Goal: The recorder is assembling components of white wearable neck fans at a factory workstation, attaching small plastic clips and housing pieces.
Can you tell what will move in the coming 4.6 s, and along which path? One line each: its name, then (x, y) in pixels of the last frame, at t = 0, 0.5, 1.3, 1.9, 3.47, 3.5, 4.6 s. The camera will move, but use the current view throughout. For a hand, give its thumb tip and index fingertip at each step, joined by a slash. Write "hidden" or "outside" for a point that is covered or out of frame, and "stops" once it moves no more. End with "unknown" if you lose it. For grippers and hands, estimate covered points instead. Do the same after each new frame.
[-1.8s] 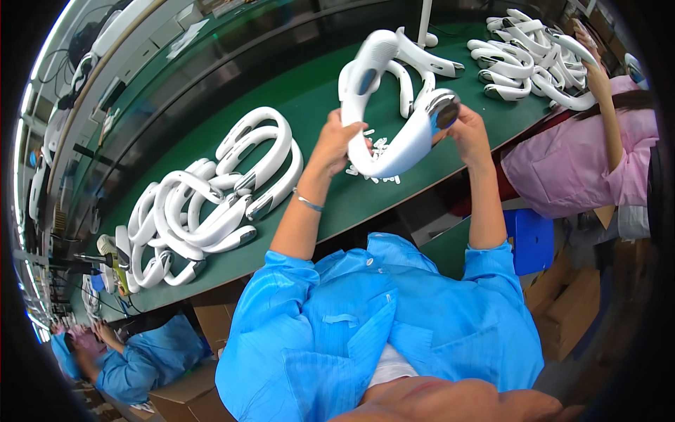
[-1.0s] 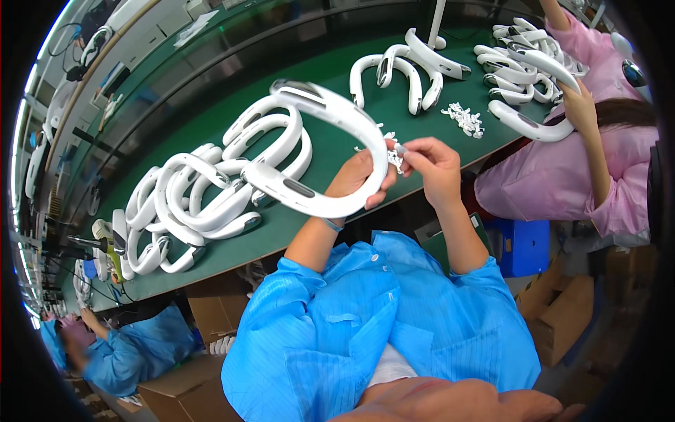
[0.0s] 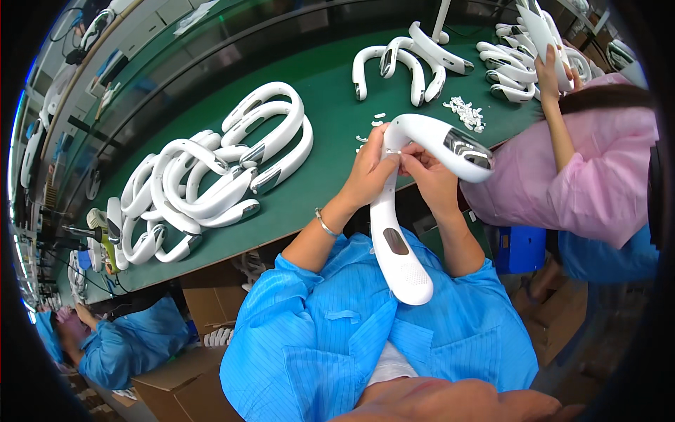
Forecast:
white neck fan with chrome tips: (392, 158) (399, 178) (359, 158) (354, 170) (396, 130) (396, 129) (400, 180)
left hand: (394, 158)/(397, 129) (393, 163)/(397, 138) (365, 178)/(375, 180) (357, 165)/(362, 167) (383, 151)/(386, 141) (383, 152)/(387, 142) (393, 153)/(393, 139)
right hand: (405, 155)/(404, 151) (410, 167)/(401, 152) (417, 135)/(412, 127) (404, 135)/(397, 128) (390, 155)/(392, 146) (391, 153)/(392, 144) (405, 172)/(392, 163)

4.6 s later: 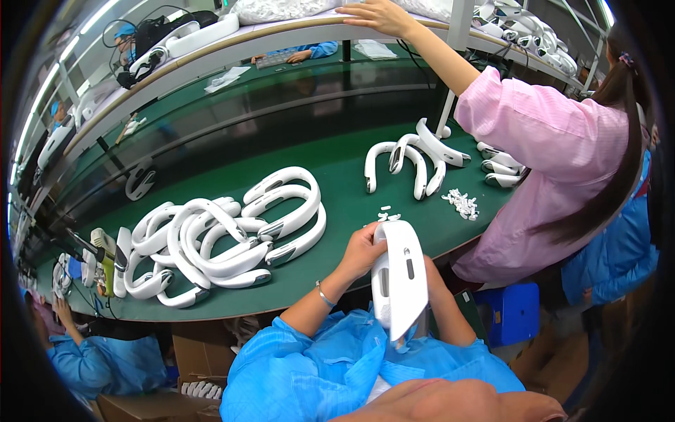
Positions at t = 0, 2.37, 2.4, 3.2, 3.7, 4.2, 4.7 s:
white neck fan with chrome tips: (388, 147) (385, 149) (385, 148) (377, 155) (332, 138) (334, 153) (369, 179)
left hand: (394, 240)/(395, 228) (370, 150)/(369, 144) (372, 144)/(370, 137) (376, 155)/(373, 158) (327, 140)/(322, 143) (328, 151)/(339, 161) (370, 200)/(378, 203)
right hand: (404, 257)/(393, 250) (395, 217)/(390, 213) (396, 216)/(392, 213) (397, 208)/(395, 190) (411, 200)/(403, 184) (403, 186)/(398, 181) (396, 193)/(392, 191)

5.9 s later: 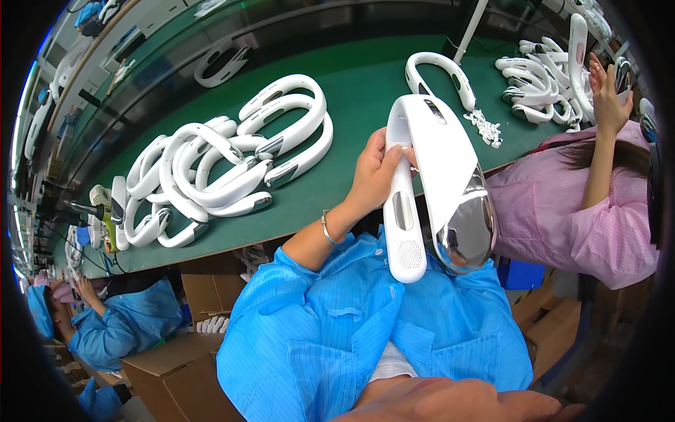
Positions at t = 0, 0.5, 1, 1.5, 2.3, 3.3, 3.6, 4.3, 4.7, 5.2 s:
white neck fan with chrome tips: (406, 132) (388, 159) (385, 191) (381, 192) (376, 191) (399, 156) (405, 152) (407, 161) (401, 161) (401, 197)
left hand: (400, 148)/(403, 130) (394, 154)/(399, 142) (403, 168)/(410, 156) (397, 176)/(399, 153) (406, 184)/(411, 174) (399, 157)/(409, 161) (390, 162)/(404, 169) (396, 161)/(409, 168) (399, 169)/(410, 172) (403, 190)/(410, 179)
right hand: (413, 154)/(405, 140) (404, 151)/(403, 121) (414, 174)/(425, 130) (414, 174)/(425, 138) (387, 188)/(401, 144) (388, 185)/(400, 144) (400, 178)/(404, 150) (410, 183)/(413, 164) (404, 193)/(400, 156) (404, 190)/(403, 163)

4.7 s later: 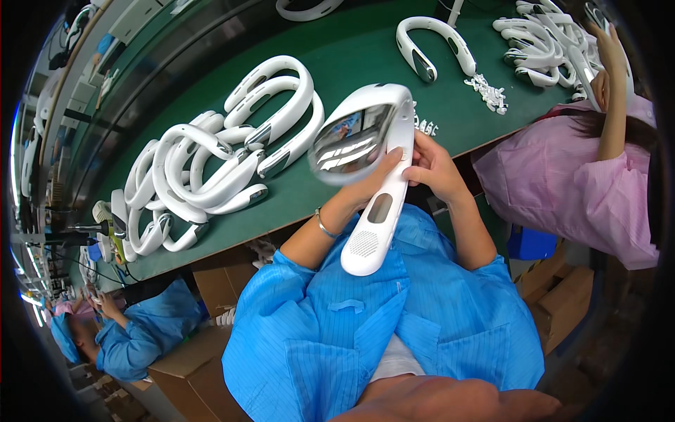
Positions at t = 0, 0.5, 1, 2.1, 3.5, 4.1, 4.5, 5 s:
white neck fan with chrome tips: (399, 137) (404, 176) (399, 131) (408, 112) (408, 134) stops
left hand: (398, 146)/(410, 148) (404, 169)/(410, 156) (399, 147)/(407, 147) (390, 120)/(412, 118) (407, 133)/(404, 112) (406, 128)/(409, 120) (408, 131)/(409, 120) (401, 129)/(410, 127)
right hand: (405, 173)/(397, 131) (404, 170)/(401, 140) (412, 140)/(400, 128) (466, 91)/(464, 86) (419, 132)/(417, 118) (417, 130)/(417, 122) (416, 130)/(415, 124) (414, 132)/(407, 119)

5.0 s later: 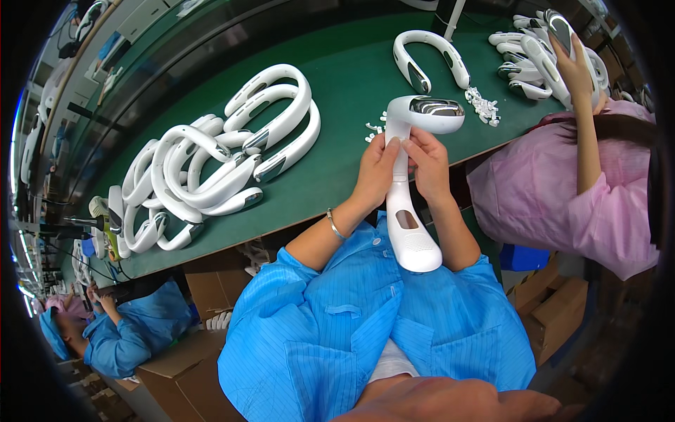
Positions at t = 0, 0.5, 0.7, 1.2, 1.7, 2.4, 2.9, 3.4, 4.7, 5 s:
white neck fan with chrome tips: (398, 142) (396, 143) (404, 147) (381, 129) (474, 60) (527, 49) (515, 51) (496, 51) stops
white neck fan with chrome tips: hidden hidden hidden hidden hidden hidden hidden hidden outside (407, 24)
left hand: (394, 138)/(403, 136) (396, 137)/(403, 136) (405, 137)/(409, 136) (374, 108)/(374, 109) (356, 115)/(354, 109) (362, 118)/(360, 115) (366, 119)/(364, 117) (367, 122)/(366, 117) (371, 116)/(369, 104) (368, 72)/(344, 39)
right hand: (406, 141)/(400, 129) (403, 142)/(396, 130) (413, 132)/(403, 124) (404, 168)/(378, 161) (465, 90)/(454, 89) (498, 57)/(496, 59) (490, 62)/(496, 68) (486, 76)/(483, 79) (520, 11)/outside (453, 51)/(453, 27)

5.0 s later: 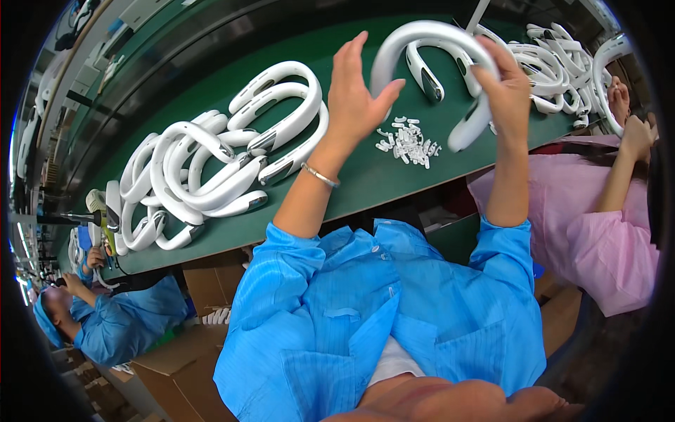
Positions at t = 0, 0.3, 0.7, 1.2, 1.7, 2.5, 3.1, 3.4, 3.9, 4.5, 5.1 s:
white neck fan with chrome tips: (432, 32) (400, 48) (358, 72) (367, 86) (397, 113) (383, 109) (377, 116) (370, 121) (371, 114) (374, 108) (381, 113)
small white plastic clip: hidden hidden hidden (425, 113) (397, 132) hidden hidden hidden hidden hidden hidden
left hand: (388, 79)/(365, 42) (362, 98)/(351, 71) (368, 100)/(382, 103) (373, 114)/(384, 119) (404, 141)/(399, 117) (373, 117)/(376, 109) (368, 123)/(374, 122) (379, 124)/(379, 119) (379, 126)/(382, 124) (384, 128)/(385, 129) (385, 125)/(394, 128)
right hand: (478, 66)/(479, 40) (442, 96)/(435, 90) (422, 120)/(417, 115) (433, 113)/(427, 110) (407, 134)/(403, 131) (389, 127)/(392, 109) (383, 133)/(384, 123) (385, 122)/(387, 106) (472, 107)/(477, 101) (481, 110)/(481, 105) (488, 105)/(492, 101)

